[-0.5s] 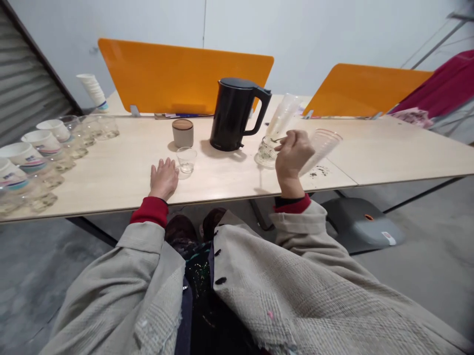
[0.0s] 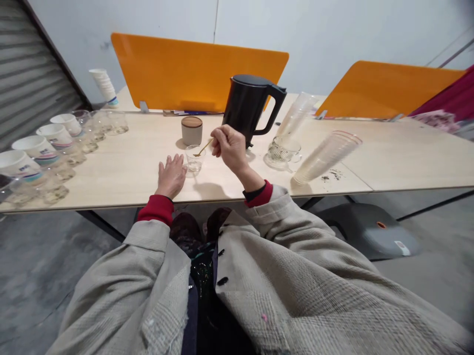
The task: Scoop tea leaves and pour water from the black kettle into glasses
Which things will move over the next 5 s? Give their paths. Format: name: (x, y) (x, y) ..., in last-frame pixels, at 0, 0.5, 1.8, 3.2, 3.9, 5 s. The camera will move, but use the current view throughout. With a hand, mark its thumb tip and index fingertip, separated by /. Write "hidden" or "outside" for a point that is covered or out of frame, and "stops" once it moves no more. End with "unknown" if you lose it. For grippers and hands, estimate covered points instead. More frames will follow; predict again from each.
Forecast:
gold long-handled spoon: (205, 147) (198, 155) (283, 145) (292, 149) stops
right hand: (211, 123)/(211, 139) (196, 135)/(200, 148) (292, 126)/(284, 135) (199, 174)/(206, 160) unknown

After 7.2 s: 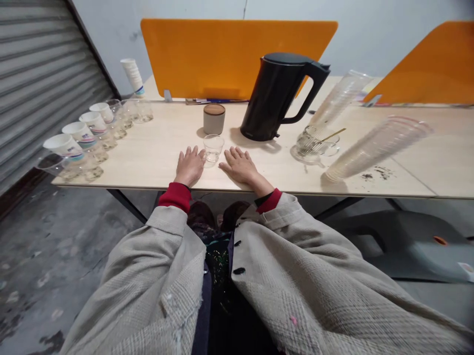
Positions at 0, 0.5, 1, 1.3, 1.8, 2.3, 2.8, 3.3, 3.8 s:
clear plastic cup: (213, 149) (213, 149) (213, 149) (213, 149) (213, 149) (209, 149) (167, 128) (144, 121) (142, 121)
left hand: (204, 157)/(204, 150) (204, 159)/(205, 151) (204, 157)/(204, 151) (204, 157)/(204, 151) (204, 160)/(203, 152) (175, 167)/(171, 160) (180, 169)/(175, 161) (182, 172)/(179, 164) (182, 171)/(179, 165)
right hand: (220, 164)/(224, 152) (219, 164)/(224, 152) (219, 164)/(224, 152) (219, 163)/(224, 152) (220, 162)/(227, 147) (205, 152)/(212, 134) (164, 132)/(173, 117) (139, 123)/(150, 111) (134, 124)/(146, 114)

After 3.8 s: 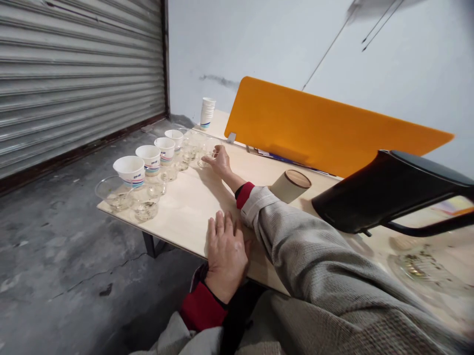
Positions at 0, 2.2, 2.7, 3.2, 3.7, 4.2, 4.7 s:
clear plastic cup: (207, 153) hidden hidden (222, 155) stops
clear plastic cup: hidden outside outside hidden (329, 210) (303, 209) (311, 212)
right hand: (199, 154)/(212, 146) outside outside unknown

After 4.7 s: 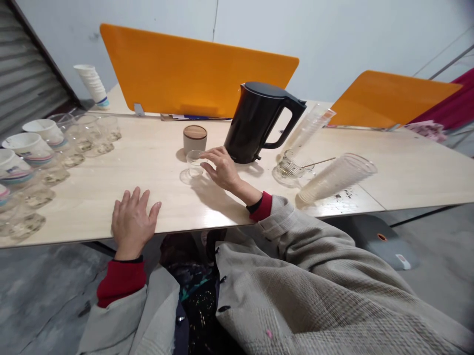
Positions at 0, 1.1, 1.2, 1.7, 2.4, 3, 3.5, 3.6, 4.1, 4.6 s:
gray ceramic tea canister: (195, 140) (206, 132) (215, 129) (201, 188) (195, 192) (199, 191) (197, 189) stops
round wooden lid: (195, 131) (208, 119) (219, 116) (203, 178) (197, 183) (236, 170) (244, 184) stops
stack of clear plastic cups: (336, 178) (336, 178) (336, 178) (336, 178) (336, 178) (336, 178) (336, 178) (336, 178) (336, 174) (354, 176)
left hand: (156, 202)/(148, 192) (157, 202)/(151, 191) (157, 202)/(150, 191) (189, 207)/(174, 182) (209, 202)/(192, 175) (208, 202)/(190, 175) (207, 199)/(189, 175) (206, 198)/(189, 176) (206, 198)/(184, 175) (209, 199)/(184, 175)
right hand: (199, 162)/(196, 159) (198, 129)/(205, 109) (208, 128)/(216, 103) (191, 194)/(194, 163) (183, 196)/(190, 168) (223, 177)/(233, 157) (300, 180)/(314, 161) (349, 181)/(389, 171) (314, 182)/(331, 179) (328, 182)/(353, 179)

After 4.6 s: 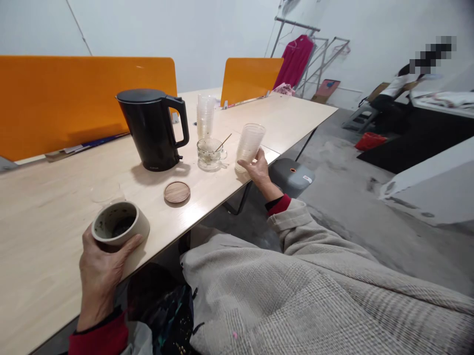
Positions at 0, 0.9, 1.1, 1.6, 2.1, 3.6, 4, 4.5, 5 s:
gold long-handled spoon: (223, 143) (224, 142) (219, 140) (213, 137) (204, 135) (133, 196) (127, 176) (110, 185) (180, 144)
right hand: (237, 159)/(252, 149) (207, 140)/(218, 136) (207, 135)/(214, 133) (209, 138)/(211, 129) (214, 126)/(213, 115) (136, 175)/(149, 173) (139, 157)/(152, 156) (113, 176)/(120, 176) (192, 139)/(193, 138)

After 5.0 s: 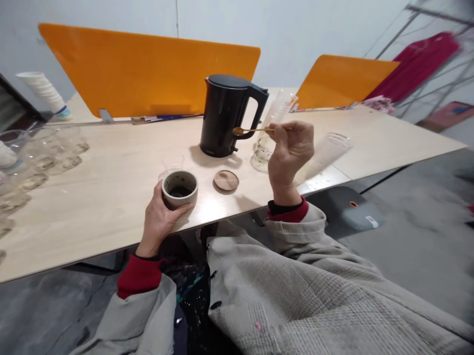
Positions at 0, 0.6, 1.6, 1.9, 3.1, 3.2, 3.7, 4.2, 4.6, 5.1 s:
gold long-handled spoon: (258, 130) (270, 152) (274, 153) stops
gray ceramic tea canister: (180, 190) (179, 191) (189, 200) (190, 203) (189, 137) (183, 139) (170, 144) stops
round wooden lid: (226, 180) (226, 180) (201, 190) (193, 194) (189, 123) (183, 124) (168, 135) stops
left hand: (191, 203)/(168, 179) (190, 202)/(168, 177) (203, 215)/(181, 186) (203, 214)/(182, 186) (205, 220)/(190, 190) (204, 219)/(190, 190) (203, 217)/(191, 192) (175, 186)/(157, 172) (174, 188)/(160, 173) (177, 187)/(164, 171)
right hand: (276, 128)/(272, 128) (276, 143)/(272, 145) (191, 204)/(188, 174) (179, 210)/(177, 183) (177, 131)/(181, 113) (172, 133)/(175, 116) (157, 147)/(160, 131) (175, 145)/(177, 161) (188, 141)/(186, 145) (252, 107)/(258, 102)

